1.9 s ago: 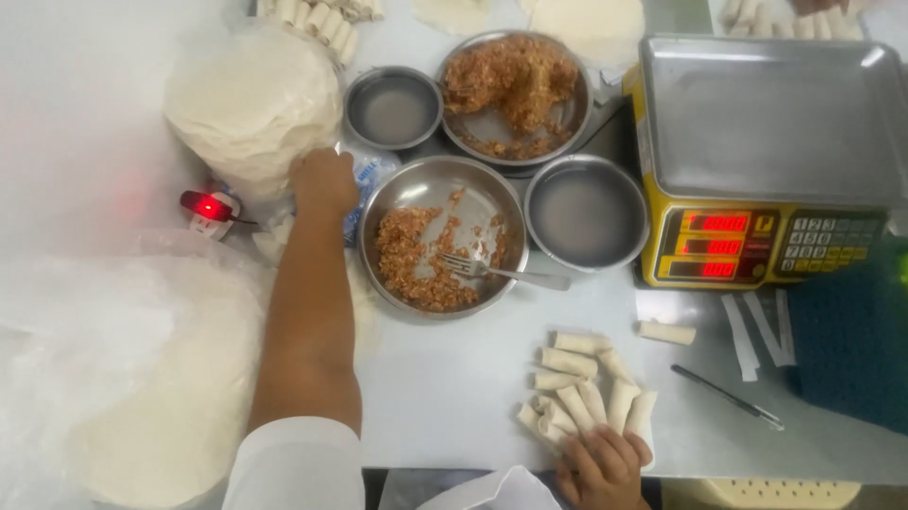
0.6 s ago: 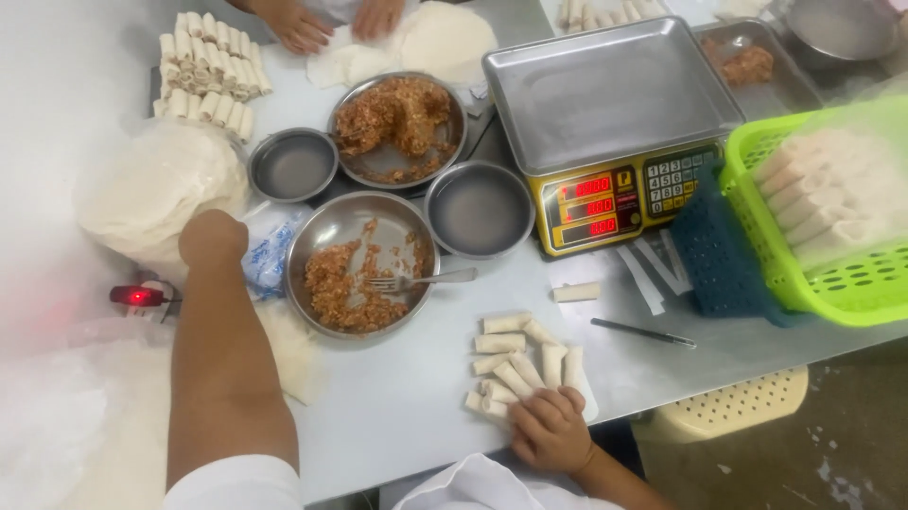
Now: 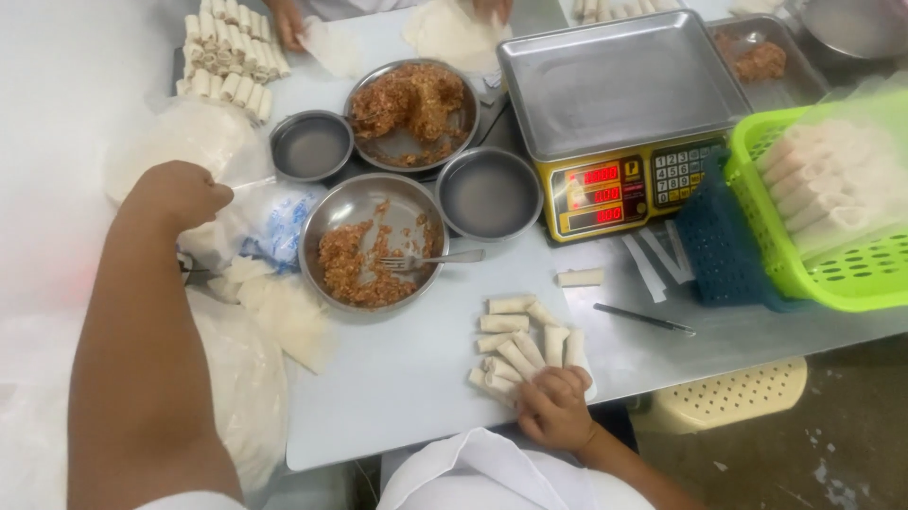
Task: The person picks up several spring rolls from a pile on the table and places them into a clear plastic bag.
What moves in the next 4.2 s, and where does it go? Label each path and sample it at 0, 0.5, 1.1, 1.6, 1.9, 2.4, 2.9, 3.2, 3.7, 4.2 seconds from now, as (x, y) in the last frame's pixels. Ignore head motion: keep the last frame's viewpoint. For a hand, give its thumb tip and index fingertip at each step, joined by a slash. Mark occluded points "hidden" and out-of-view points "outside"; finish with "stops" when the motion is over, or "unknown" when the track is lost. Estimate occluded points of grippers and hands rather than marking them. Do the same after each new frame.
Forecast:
clear plastic bag: (244, 198) (473, 330) (503, 364) (497, 353) (500, 365) (493, 316) (511, 325) (512, 320) (508, 333) (473, 385)
left hand: (216, 192)/(208, 215) (490, 395)/(476, 399) (459, 328)/(468, 310) (475, 345)/(455, 359) (500, 359)/(492, 371) (505, 357)/(498, 369) (526, 362)/(538, 366) (531, 363)/(539, 379) (560, 381)/(562, 392) (449, 404)/(460, 386)
right hand: (531, 407)/(522, 393) (487, 365)/(477, 319) (554, 347)/(536, 330) (553, 336)/(561, 314) (536, 358)/(541, 359) (525, 382)/(514, 372) (534, 361)/(509, 329) (545, 327)/(528, 305) (503, 324)/(486, 314) (464, 416)/(451, 399)

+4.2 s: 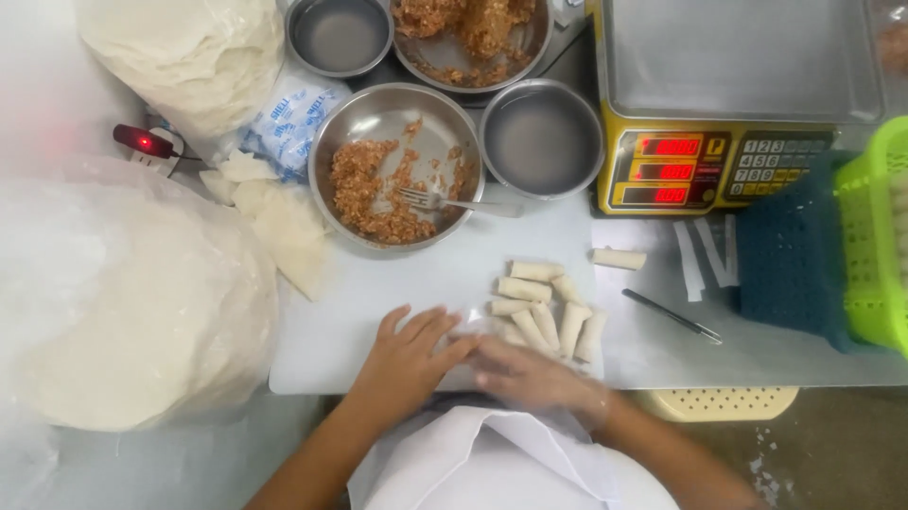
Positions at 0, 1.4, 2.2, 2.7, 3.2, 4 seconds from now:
clear plastic bag: (499, 354) (416, 334) stops
spring roll: hidden (481, 341) (481, 342) hidden hidden (478, 398)
spring roll: (536, 271) (530, 266) (516, 302) (556, 276) (556, 280) (544, 327)
left hand: (456, 355)/(472, 339) (495, 344)/(503, 345) (514, 364)/(506, 343) unknown
right hand: (472, 373)/(458, 349) (551, 274)/(536, 247) (525, 316)/(518, 290) (558, 284)/(559, 264) (557, 288)/(559, 269) (552, 332)/(550, 321)

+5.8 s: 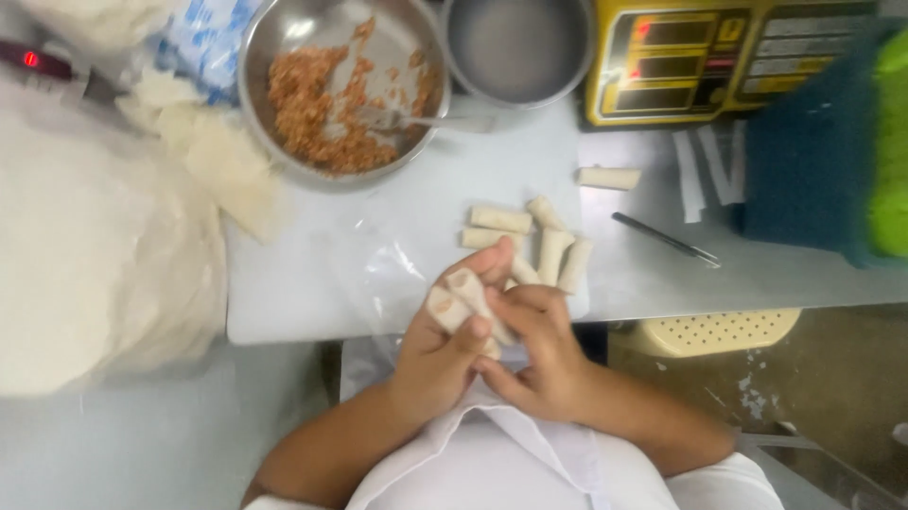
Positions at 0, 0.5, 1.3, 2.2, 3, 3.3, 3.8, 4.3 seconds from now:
spring roll: (460, 320) (424, 316) (390, 318) (452, 310) (469, 312) (449, 305) (431, 308) (462, 329)
spring roll: (480, 303) (439, 299) (406, 300) (466, 296) (485, 296) (464, 289) (447, 293) (479, 317)
spring roll: (552, 256) (552, 256) (550, 249) (474, 277) (490, 272) (472, 267) (454, 274) (489, 302)
spring roll: (575, 266) (575, 266) (575, 266) (575, 266) (575, 266) (575, 266) (594, 251) (505, 279)
left hand: (480, 322)/(488, 254) (444, 284)/(457, 257) (411, 287)/(424, 253) (482, 292)/(480, 253) (493, 281)/(497, 234) (472, 271)/(483, 229) (455, 277)/(468, 241) (492, 313)/(497, 283)
right hand: (482, 363)/(496, 297) (578, 275)/(590, 262) (551, 268)/(567, 252) (484, 306)/(488, 260) (531, 310)/(508, 258) (583, 268)/(573, 215) (595, 257)/(588, 244) (511, 299)/(517, 260)

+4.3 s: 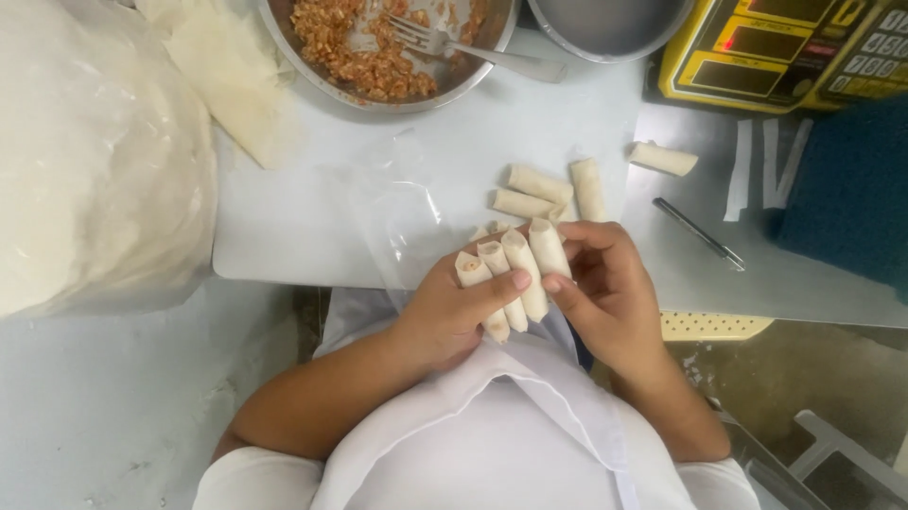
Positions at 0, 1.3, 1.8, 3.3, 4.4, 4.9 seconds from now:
clear plastic bag: (397, 215) (397, 215) (397, 215) (408, 236) (422, 225) (414, 221)
spring roll: (481, 295) (472, 329) (460, 331) (463, 315) (466, 275) (420, 272)
spring roll: (502, 285) (493, 322) (481, 329) (477, 303) (478, 268) (435, 264)
spring roll: (525, 275) (515, 312) (504, 317) (491, 292) (488, 257) (448, 254)
spring roll: (550, 255) (536, 302) (524, 308) (502, 284) (496, 252) (458, 248)
left hand: (521, 284)/(524, 250) (487, 329)/(529, 240) (463, 317)/(495, 265) (425, 333)/(436, 319) (462, 327)/(477, 328) (456, 326)/(468, 343)
right hand: (548, 276)/(563, 233) (495, 388)/(558, 280) (483, 374)/(544, 285) (478, 339)/(502, 261) (483, 303)/(480, 228) (446, 297)/(453, 225)

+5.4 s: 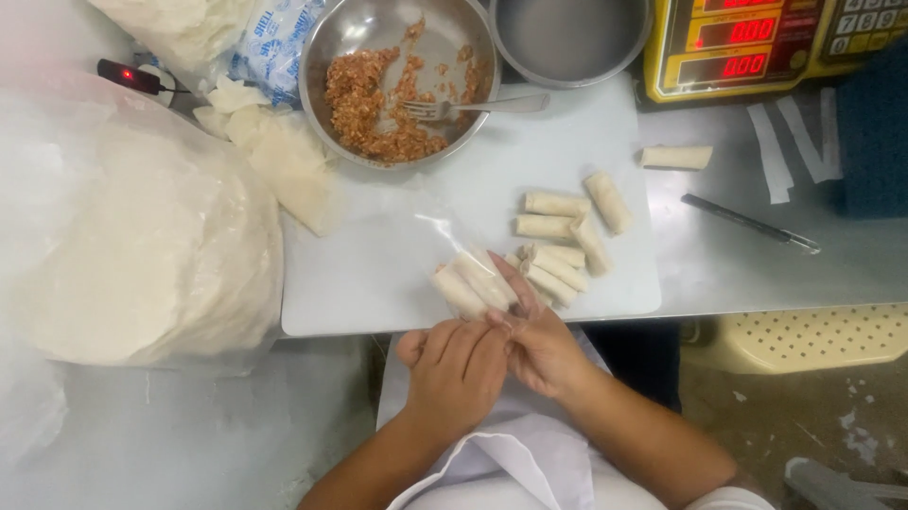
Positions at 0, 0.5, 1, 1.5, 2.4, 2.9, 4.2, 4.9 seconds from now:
clear plastic bag: (447, 258) (494, 278) (469, 303) (455, 298) (445, 291) (446, 292) (434, 298) (459, 304)
spring roll: (457, 292) (446, 275) (402, 304) (401, 319) (390, 309) (384, 312) (384, 317) (408, 322)
spring roll: (474, 285) (461, 263) (412, 290) (413, 308) (401, 296) (394, 298) (392, 303) (413, 308)
spring roll: (487, 279) (473, 252) (424, 277) (427, 299) (414, 287) (405, 287) (400, 290) (417, 295)
spring roll: (498, 275) (485, 241) (435, 265) (441, 293) (428, 276) (415, 276) stops
left hand: (490, 336)/(502, 337) (528, 375)/(542, 379) (522, 375)/(538, 372) (415, 253)/(415, 254) (517, 344)/(517, 312) (521, 362)/(546, 320) (502, 352)/(497, 345) (410, 298)/(401, 250)
right hand: (488, 312)/(489, 256) (469, 294)/(482, 214) (431, 317)/(427, 240) (426, 335)/(404, 270) (419, 323)/(405, 257) (407, 321)/(399, 257) (410, 325)/(395, 259) (438, 317)/(409, 274)

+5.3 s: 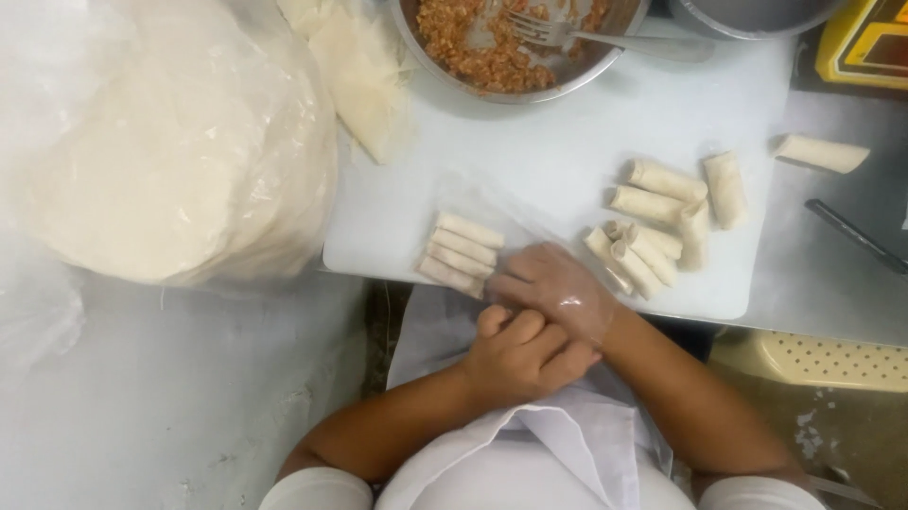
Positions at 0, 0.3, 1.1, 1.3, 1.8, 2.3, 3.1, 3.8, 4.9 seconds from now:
clear plastic bag: (508, 262) (508, 263) (510, 262) (508, 264) (511, 261) (515, 267) (528, 255) (510, 262) (510, 262)
pair of spring rolls: (643, 261) (643, 261) (643, 261) (643, 261) (643, 261) (643, 261) (629, 263) (668, 299) (738, 276)
left hand: (591, 356)/(577, 351) (599, 346)/(600, 350) (603, 340)/(598, 356) (611, 343)/(598, 363) (608, 351)/(591, 367) (489, 279)/(483, 230) (483, 276)/(482, 227) (664, 317)/(666, 272) (699, 291)/(700, 257)
right hand: (494, 305)/(490, 292) (506, 301)/(507, 287) (493, 293)/(502, 284) (486, 291)/(491, 283) (497, 305)/(489, 261) (485, 286)/(468, 243) (612, 294)/(632, 242) (645, 324)/(657, 264) (729, 306)/(744, 248)

